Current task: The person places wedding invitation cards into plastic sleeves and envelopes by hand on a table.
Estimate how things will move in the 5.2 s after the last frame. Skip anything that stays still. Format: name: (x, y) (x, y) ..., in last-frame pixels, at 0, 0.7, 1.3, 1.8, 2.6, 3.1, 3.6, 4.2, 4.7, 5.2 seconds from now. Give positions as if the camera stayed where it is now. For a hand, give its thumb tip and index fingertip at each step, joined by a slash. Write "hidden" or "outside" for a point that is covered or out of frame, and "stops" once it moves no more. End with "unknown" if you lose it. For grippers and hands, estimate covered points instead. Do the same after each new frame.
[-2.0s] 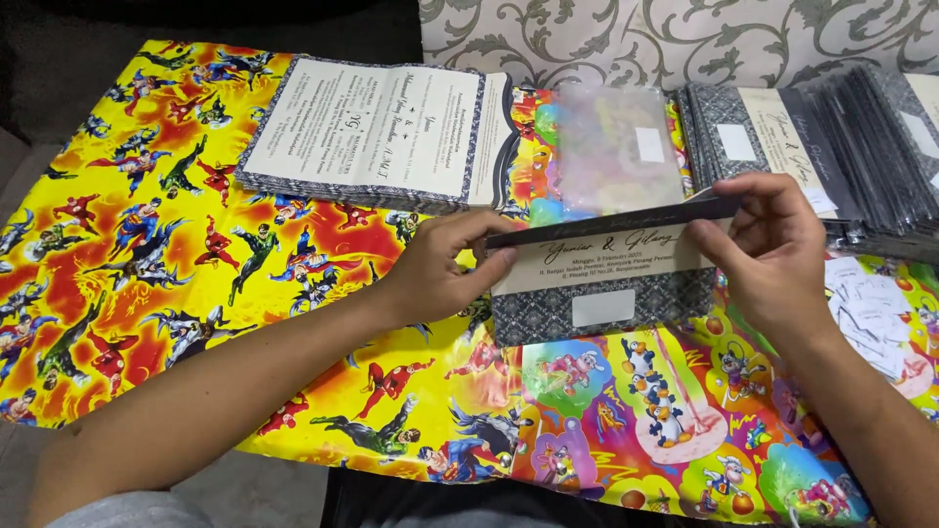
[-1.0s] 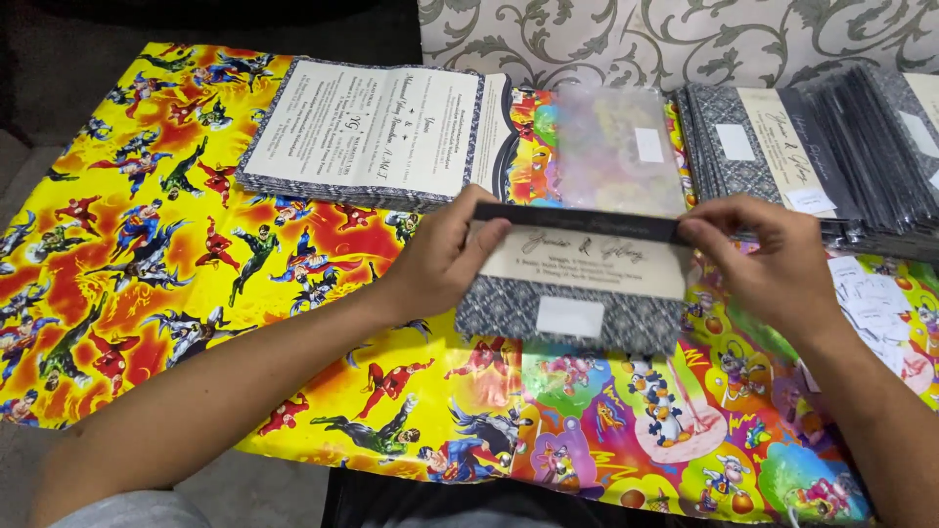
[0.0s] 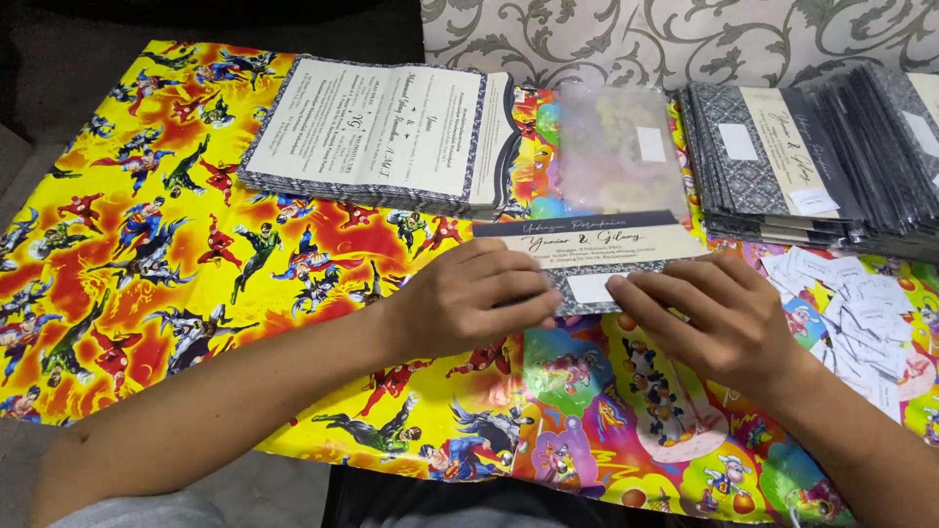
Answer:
folded gray and cream wedding invitation: (590, 264) (544, 290) (502, 318) (500, 318) (500, 338) stops
clear plastic sleeve: hidden hidden (613, 164) (603, 206) (614, 219) (641, 306) (602, 285) (607, 245) (614, 218) (602, 212)
left hand: (552, 321)/(558, 300) (481, 359)/(506, 322) (507, 331)/(527, 280) (500, 392)/(530, 286) (533, 289)/(532, 223) (544, 340)/(564, 262) (534, 289)/(537, 291) (514, 251)/(503, 249) (514, 252)/(526, 224) (508, 242)/(497, 249)
right hand: (616, 313)/(614, 288) (636, 292)/(626, 259) (651, 251)/(637, 210) (653, 242)/(638, 226) (757, 235)/(765, 234) (681, 272)/(700, 260) (674, 230)/(674, 233) (710, 200)/(710, 206) (700, 204)/(704, 211) (696, 209)/(696, 215)

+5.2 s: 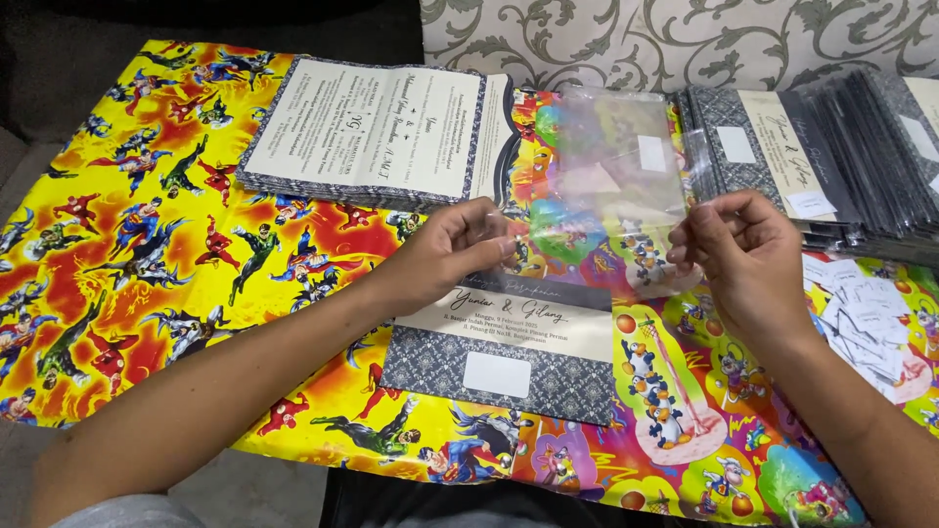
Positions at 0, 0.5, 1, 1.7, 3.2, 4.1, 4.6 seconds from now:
clear plastic sleeve: (605, 214) (598, 213) (598, 216) (598, 216) (628, 217) stops
left hand: (511, 244)/(500, 250) (510, 246)/(517, 244) (506, 269)/(524, 253) (499, 252)/(522, 240) (497, 224)/(509, 216) (494, 223)/(507, 209) (496, 228)/(512, 215)
right hand: (698, 211)/(698, 218) (697, 212)/(697, 219) (702, 206)/(703, 214) (703, 207)/(701, 215) (751, 178)/(753, 193) (759, 173)/(768, 187) (757, 176)/(765, 187)

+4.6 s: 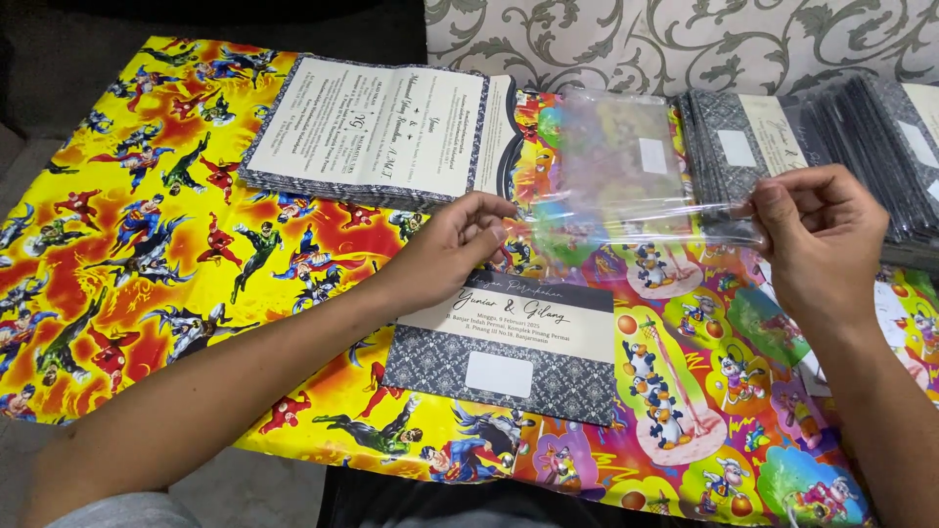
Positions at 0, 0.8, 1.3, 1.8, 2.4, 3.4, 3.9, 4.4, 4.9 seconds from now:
clear plastic sleeve: (637, 220) (628, 219) (631, 222) (626, 216) (647, 219) (639, 219) (640, 220) (632, 270) (636, 290)
left hand: (501, 228)/(516, 216) (489, 206)/(490, 217) (500, 219)/(504, 212) (480, 192)/(480, 190) (511, 240)/(505, 199) (505, 282)/(529, 232) (513, 250)/(514, 240) (521, 299)/(521, 298) (522, 304)/(528, 301)
right hand: (760, 179)/(768, 190) (752, 187)/(758, 198) (752, 195)/(755, 205) (745, 190)/(746, 204) (762, 191)/(767, 200) (766, 187)/(769, 198) (862, 183)/(778, 194) (697, 255)/(692, 265) (642, 339)/(632, 288)

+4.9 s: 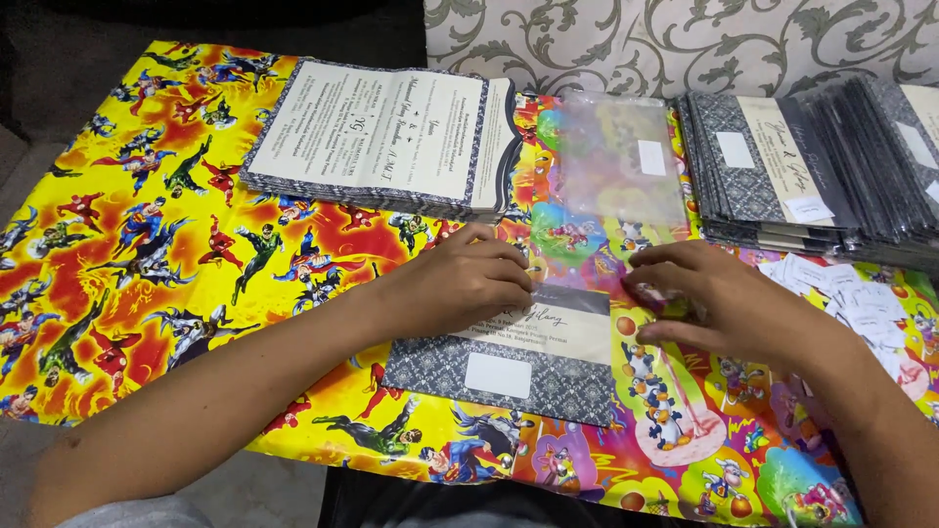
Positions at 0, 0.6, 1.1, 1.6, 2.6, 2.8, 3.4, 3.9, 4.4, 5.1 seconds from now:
folded gray and cream wedding invitation: (502, 342) (502, 342) (502, 342) (502, 342) (502, 342) (502, 342) (498, 332) (476, 338) (447, 361) (463, 348)
clear plastic sleeve: (634, 290) (653, 326) (656, 327) (656, 327) (667, 335) (667, 335) (668, 335) (668, 353) (669, 361) (669, 368)
left hand: (521, 305)/(527, 302) (536, 354)/(554, 336) (532, 355)/(553, 335) (529, 356)/(554, 331) (530, 321)/(551, 315) (523, 285)/(535, 277) (503, 344)/(492, 282) (484, 308)/(476, 313) (484, 315)/(447, 319) (495, 302)/(449, 301)
right hand: (640, 340)/(631, 289) (581, 375)/(556, 324) (586, 374)/(579, 342) (603, 370)/(604, 363) (666, 346)/(652, 353) (664, 342)/(656, 345) (653, 332)/(652, 326) (617, 359)/(620, 350) (616, 373)/(574, 346) (608, 390)/(593, 380)

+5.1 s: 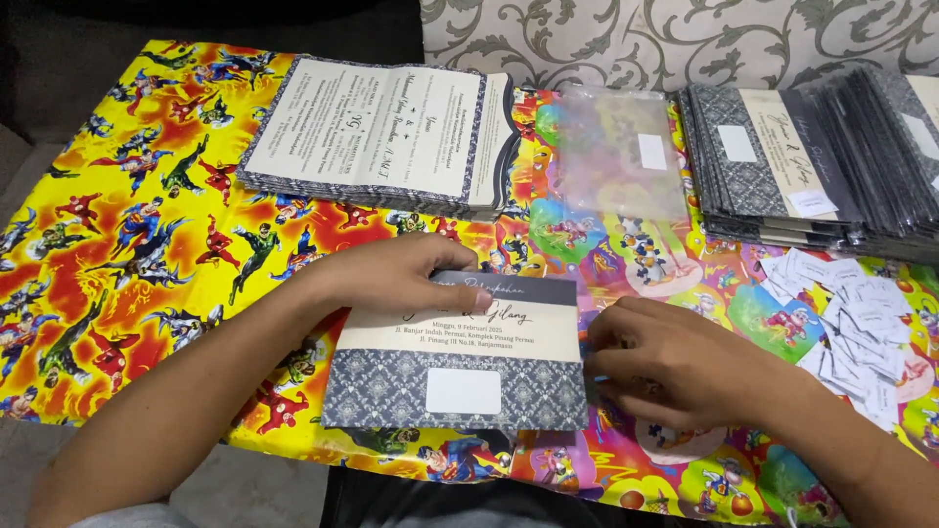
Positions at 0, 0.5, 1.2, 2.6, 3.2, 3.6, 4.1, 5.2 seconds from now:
folded gray and cream wedding invitation: (458, 348) (454, 348) (470, 343) (478, 324) (480, 312) (479, 306) (460, 306) (446, 323)
clear plastic sleeve: (668, 367) (666, 363) (673, 355) (681, 310) (679, 300) (678, 296) (670, 304) (666, 322)
left hand: (491, 301)/(445, 300) (486, 295)/(441, 298) (494, 285)/(444, 286) (491, 252)/(447, 274) (482, 240)/(445, 266) (480, 243)/(443, 265) (469, 238)/(443, 261) (473, 255)/(426, 271)
right hand: (605, 389)/(591, 378) (606, 382)/(585, 366) (620, 401)/(603, 404) (610, 368)/(611, 362) (596, 357)/(596, 339) (624, 342)/(620, 319) (613, 341)/(598, 341) (610, 353)/(609, 340)

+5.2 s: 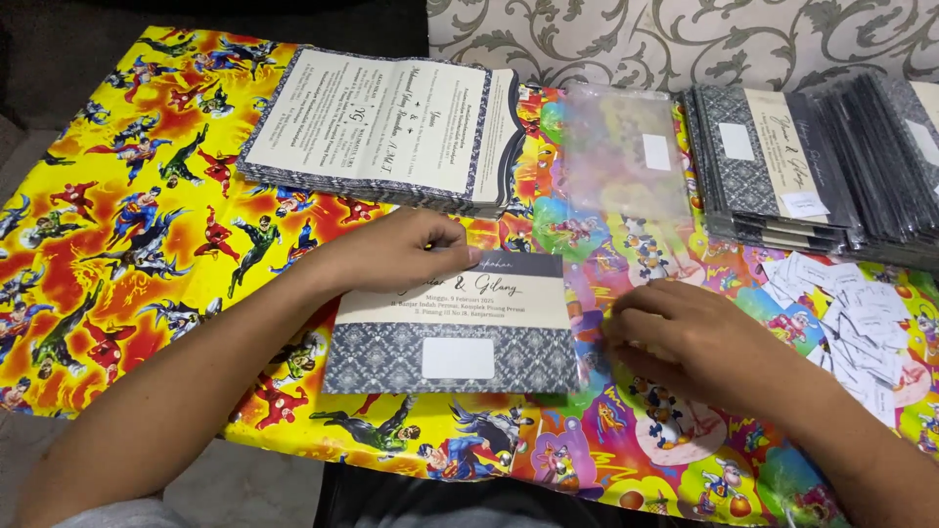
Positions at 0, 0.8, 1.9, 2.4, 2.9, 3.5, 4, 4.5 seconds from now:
folded gray and cream wedding invitation: (452, 320) (399, 323) (430, 309) (430, 309) (430, 309) (453, 301) (562, 300) (663, 242)
clear plastic sleeve: (672, 323) (640, 334) (624, 349) (469, 366) (445, 381) (405, 380) (390, 385) (407, 389)
left hand: (479, 251)/(432, 266) (429, 270)/(406, 283) (520, 345)/(523, 295) (512, 335)/(526, 277) (538, 360)/(552, 310) (496, 326)/(486, 316) (493, 323)/(476, 312) (492, 314)/(482, 307)
right hand: (614, 353)/(613, 340) (606, 352)/(579, 318) (648, 285)/(652, 291) (591, 367)/(549, 299) (589, 403)/(542, 327) (566, 324)/(560, 300) (632, 326)/(642, 261) (754, 206)/(763, 193)

